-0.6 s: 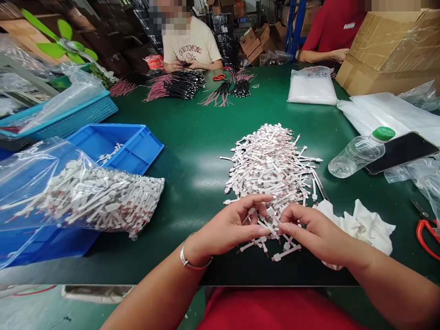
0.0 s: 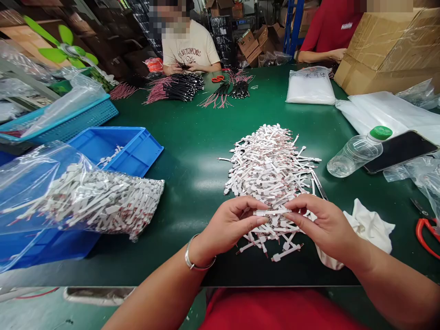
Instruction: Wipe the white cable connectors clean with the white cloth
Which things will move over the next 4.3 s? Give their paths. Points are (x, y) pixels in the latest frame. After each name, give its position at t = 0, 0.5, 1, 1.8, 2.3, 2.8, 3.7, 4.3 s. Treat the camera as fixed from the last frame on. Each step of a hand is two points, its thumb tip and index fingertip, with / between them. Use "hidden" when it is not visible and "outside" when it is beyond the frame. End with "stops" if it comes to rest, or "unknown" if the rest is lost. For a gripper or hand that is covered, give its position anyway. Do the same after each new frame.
bunch of white cables: (253, 213) (252, 210) (243, 209) (246, 213) (247, 212) (229, 210) (245, 215) (244, 215)
left hand: (269, 219)/(268, 213) (262, 201)/(259, 208) (253, 194)/(251, 200) (266, 218)/(266, 207) (263, 208)/(259, 216) (238, 184)/(234, 199) (265, 223)/(267, 211) (263, 212)/(262, 223)
right hand: (288, 213)/(285, 212) (279, 222)/(281, 231) (265, 236)/(271, 235) (291, 213)/(289, 211) (291, 214)/(291, 223) (266, 239)/(276, 234) (289, 222)/(286, 224) (289, 219)/(289, 228)

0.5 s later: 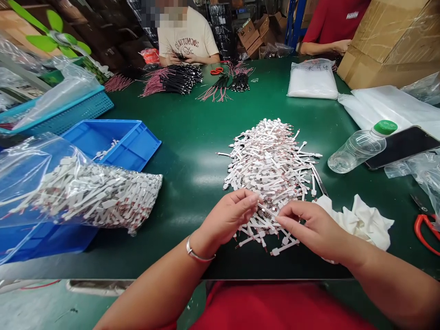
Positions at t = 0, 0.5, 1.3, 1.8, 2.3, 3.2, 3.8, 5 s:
bunch of white cables: (252, 205) (243, 205) (246, 208) (246, 207) (228, 205) (244, 211) (243, 210) (233, 204)
left hand: (261, 196)/(258, 203) (253, 189)/(251, 195) (266, 214)/(266, 202) (263, 203)/(258, 211) (238, 179)/(233, 194) (265, 218)/(266, 206) (263, 208)/(261, 219) (258, 216)/(252, 198)
right hand: (278, 217)/(281, 227) (264, 231)/(270, 230) (291, 208)/(289, 206) (291, 210)/(291, 218) (265, 234)/(275, 229) (289, 217)/(286, 220) (289, 214)/(288, 223) (281, 217)/(281, 220)

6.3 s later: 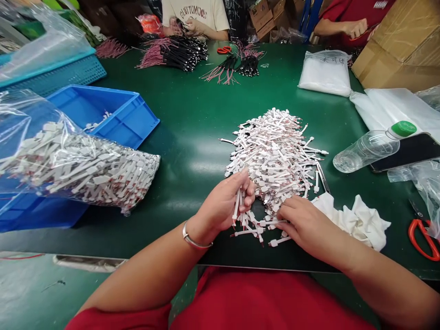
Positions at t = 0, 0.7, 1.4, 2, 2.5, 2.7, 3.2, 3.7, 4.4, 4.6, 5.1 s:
bunch of white cables: (239, 200) (252, 203) (250, 199) (253, 199) (245, 195) (236, 200) (236, 198) (256, 207) (251, 201) (251, 198) (249, 198)
short white connector cable: hidden (278, 207) (278, 198) (279, 199) (264, 203) hidden hidden hidden hidden hidden hidden
left hand: (254, 170)/(247, 189) (274, 203)/(272, 207) (273, 202)/(271, 195) (268, 188)/(262, 203) (258, 176)/(252, 190) (246, 166)/(243, 184) (251, 173)/(246, 182) (282, 216)/(268, 206) (275, 201)/(274, 201) (274, 202)/(272, 190) (268, 188)/(261, 199)
right hand: (279, 221)/(281, 224) (286, 208)/(286, 213) (297, 200)/(292, 196) (295, 202)/(293, 211) (270, 222)/(270, 225) (255, 239)/(252, 230) (262, 231)/(259, 236) (280, 200)/(280, 187) (288, 197)/(287, 183) (291, 196)/(289, 188) (287, 196)/(288, 206)

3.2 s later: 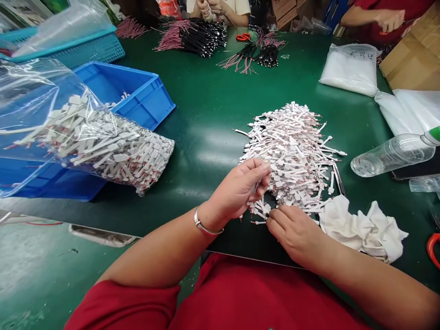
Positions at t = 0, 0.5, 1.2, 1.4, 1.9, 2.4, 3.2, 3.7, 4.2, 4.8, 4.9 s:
bunch of white cables: (254, 189) (273, 201) (268, 194) (268, 191) (268, 190) (261, 186) (249, 183) (247, 174) (270, 195) (267, 189) (266, 189)
short white connector cable: hidden (300, 193) (298, 190) (297, 188) (295, 192) (269, 195) hidden hidden hidden hidden hidden
short white connector cable: hidden hidden hidden hidden hidden hidden hidden (268, 201) (300, 197) (298, 194) (295, 194)
left hand: (274, 165)/(266, 174) (300, 212)/(285, 201) (295, 196)/(291, 197) (294, 198)/(290, 186) (290, 182)/(279, 193) (275, 164)/(264, 177) (266, 157)/(258, 164) (274, 163)/(262, 168) (292, 205)/(293, 191) (292, 188)/(283, 196) (291, 184)/(279, 196)
right hand: (274, 225)/(270, 230) (299, 196)/(299, 183) (308, 194)/(307, 180) (311, 193)/(309, 185) (307, 193)/(305, 203) (282, 213)/(279, 215) (261, 214)/(265, 205) (285, 206)/(282, 212) (317, 189)/(312, 198) (309, 198)/(305, 211) (305, 199)/(306, 218)

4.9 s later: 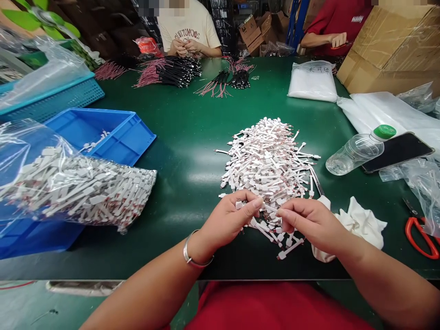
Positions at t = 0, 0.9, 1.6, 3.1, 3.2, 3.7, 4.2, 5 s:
bunch of white cables: (242, 207) (233, 209) (238, 207) (238, 208) (238, 208) (251, 213) (253, 218) hidden
short white connector cable: (269, 207) (247, 205) hidden hidden hidden hidden hidden hidden
short white connector cable: hidden hidden (268, 222) (270, 207) (270, 207) hidden hidden hidden
left hand: (263, 199)/(256, 211) (244, 186)/(243, 194) (261, 228)/(264, 199) (261, 200)/(257, 216) (260, 198)/(256, 214) (263, 208)/(259, 218) (279, 215)/(269, 217) unknown
right hand: (278, 211)/(284, 229) (268, 240)/(272, 242) (277, 231)/(286, 237) (283, 209)/(288, 226) (283, 210)/(288, 226) (276, 223)/(282, 236) (263, 244)/(265, 250) (267, 251)/(259, 244)

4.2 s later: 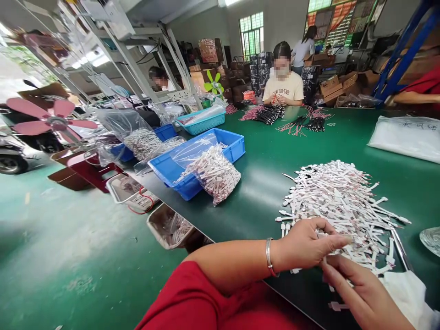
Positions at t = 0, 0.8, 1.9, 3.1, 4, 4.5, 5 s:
clear plastic bag of white cables: (205, 169) (205, 169) (211, 168) (212, 161) stops
short white connector cable: hidden hidden hidden (315, 258) (342, 237) (332, 236) (305, 214)
right hand: (324, 267)/(321, 279) (328, 275)/(318, 267) (331, 277)/(320, 272) (340, 260)/(333, 262) (360, 245)/(349, 238) (344, 247)/(349, 272) (324, 260)/(326, 267)

